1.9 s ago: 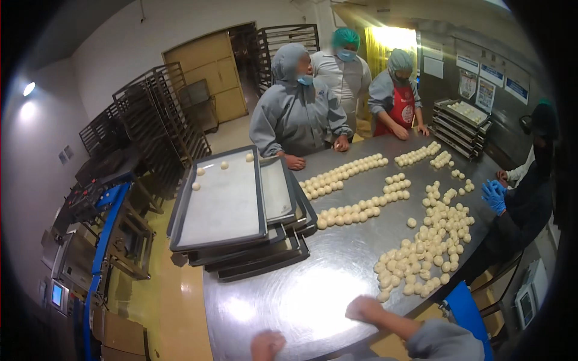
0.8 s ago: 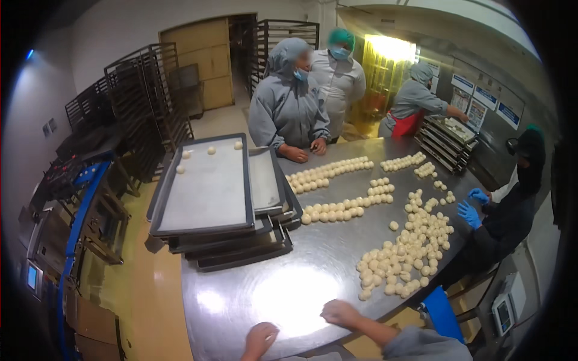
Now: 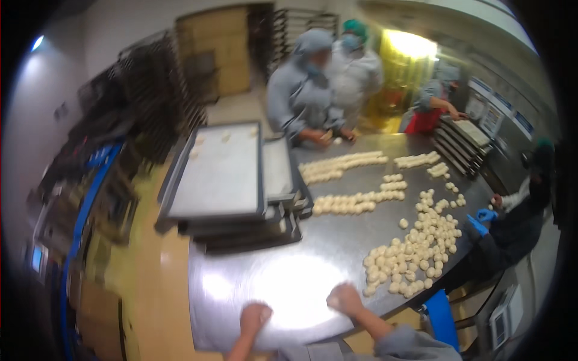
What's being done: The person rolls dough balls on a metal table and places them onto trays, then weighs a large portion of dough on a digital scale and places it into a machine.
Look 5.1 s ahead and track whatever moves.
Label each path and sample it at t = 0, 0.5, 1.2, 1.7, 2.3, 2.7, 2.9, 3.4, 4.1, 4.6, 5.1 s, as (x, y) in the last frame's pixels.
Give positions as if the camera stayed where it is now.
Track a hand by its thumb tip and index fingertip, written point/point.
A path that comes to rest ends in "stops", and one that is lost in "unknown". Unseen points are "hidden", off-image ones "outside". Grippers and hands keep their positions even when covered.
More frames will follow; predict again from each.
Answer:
round dough ball: hidden (280, 306) (282, 302) (294, 292) (391, 232) (370, 177) (350, 174) (350, 173) (350, 173) (348, 175) (393, 227)
round dough ball: (332, 301) (327, 296) hidden hidden (394, 237) (373, 181) (368, 179) (354, 174) stops
left hand: (275, 310)/(271, 307) (285, 314)/(272, 292) (290, 315)/(282, 294) (277, 325)/(273, 307) (257, 326)/(251, 311) (259, 331)/(250, 316) (259, 331)/(251, 316) (260, 332)/(253, 318) (260, 326)/(255, 314) (261, 336)/(254, 325) (255, 320)/(247, 311)
right hand: (329, 301)/(331, 297) (328, 302)/(327, 287) (291, 305)/(283, 290) (298, 296)/(296, 286) (386, 241)/(389, 233) (368, 184)/(370, 176) (347, 182)/(347, 173) (364, 241)/(363, 229) (357, 212)/(357, 203) (345, 179)/(345, 175) (397, 232)/(389, 229)

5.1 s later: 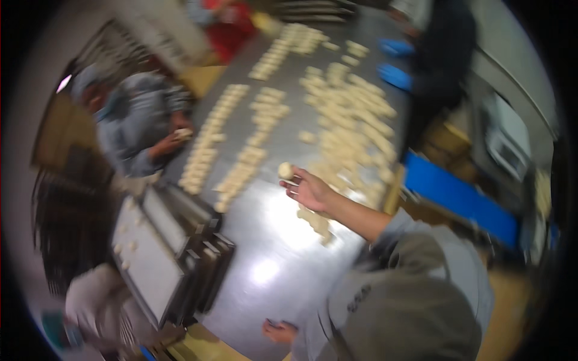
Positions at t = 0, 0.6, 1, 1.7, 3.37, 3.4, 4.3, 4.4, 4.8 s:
round dough ball: (285, 171) (544, 162) (519, 134) stops
small dough scrap: hidden hidden hidden hidden (534, 138) (528, 134) (519, 132) stops
left hand: (275, 323)/(264, 321) (271, 311)/(258, 307) (315, 282)/(298, 279) (381, 236)/(372, 226) (489, 226)/(488, 221) (481, 222)/(480, 216) (443, 231)/(442, 220) (443, 232)/(442, 220) (435, 247)/(433, 237)
right hand: (296, 168)/(288, 170) (545, 169)/(548, 163) (508, 160)/(514, 155) (533, 201)/(537, 199) (531, 144)/(531, 142) (526, 139)/(526, 137) (542, 197)/(544, 192) (540, 202)/(542, 198) (537, 196)/(541, 199)

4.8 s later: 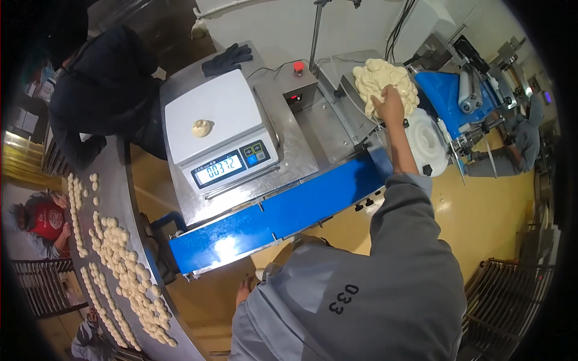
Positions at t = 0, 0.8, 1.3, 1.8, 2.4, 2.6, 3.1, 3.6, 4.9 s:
round dough ball: (201, 128) (201, 128) (201, 128) (201, 128) (201, 128) (201, 128) (199, 128) (159, 184) outside
small dough scrap: hidden (381, 106) (381, 110) (315, 95) (204, 126) (204, 126) hidden hidden hidden
left hand: (258, 285)/(252, 275) (313, 209)/(322, 196) (372, 114)/(381, 101) (358, 190)/(365, 167) (236, 282)/(222, 273) (241, 270)/(230, 258) (255, 274)/(248, 261) (238, 314)/(226, 309) outside
right hand: (371, 99)/(383, 95) (382, 101)/(380, 96) (381, 106)/(381, 104) (320, 101)/(320, 79) (237, 95)/(232, 87) (279, 121)/(278, 112) (213, 138)/(203, 122) (164, 191)/(151, 179) outside

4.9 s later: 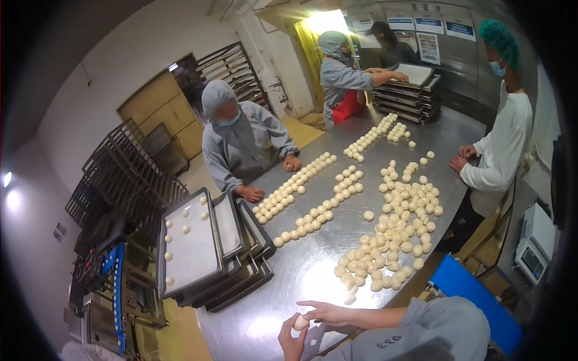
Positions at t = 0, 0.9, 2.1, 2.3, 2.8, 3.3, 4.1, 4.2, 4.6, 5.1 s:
round dough ball: (301, 322) hidden hidden (306, 309) (318, 294) (312, 279) (314, 282) (311, 291) (319, 291) (311, 259)
left hand: (307, 325)/(299, 316) (262, 339)/(244, 328) (260, 338)/(250, 331) stops
right hand: (304, 315)/(299, 304) (302, 312)/(303, 304) (300, 289)/(295, 276) (301, 308)/(298, 296) (315, 291)/(313, 290) (308, 283)/(308, 281) (312, 286)/(312, 284) (308, 292)/(306, 287) (319, 297)/(318, 284) (312, 265)/(309, 257)

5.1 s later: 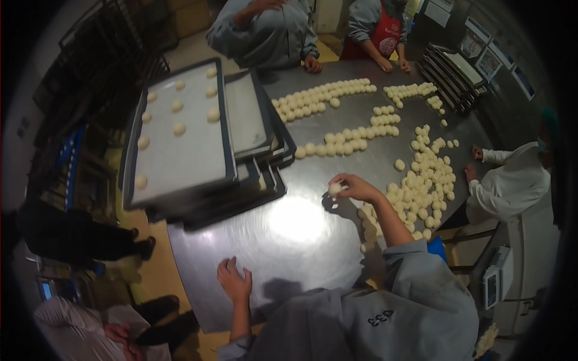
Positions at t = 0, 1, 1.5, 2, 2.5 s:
lump of dough: hidden hidden (373, 199) (399, 159) (353, 184)
left hand: (244, 270)/(233, 259) (234, 279)/(224, 267) (234, 272)/(224, 261) (241, 265)/(235, 257) (348, 207)/(339, 184)
right hand: (336, 196)/(332, 185) (334, 125)/(331, 114) (367, 208)/(363, 199) (397, 163)/(397, 155) (376, 187)/(374, 174)

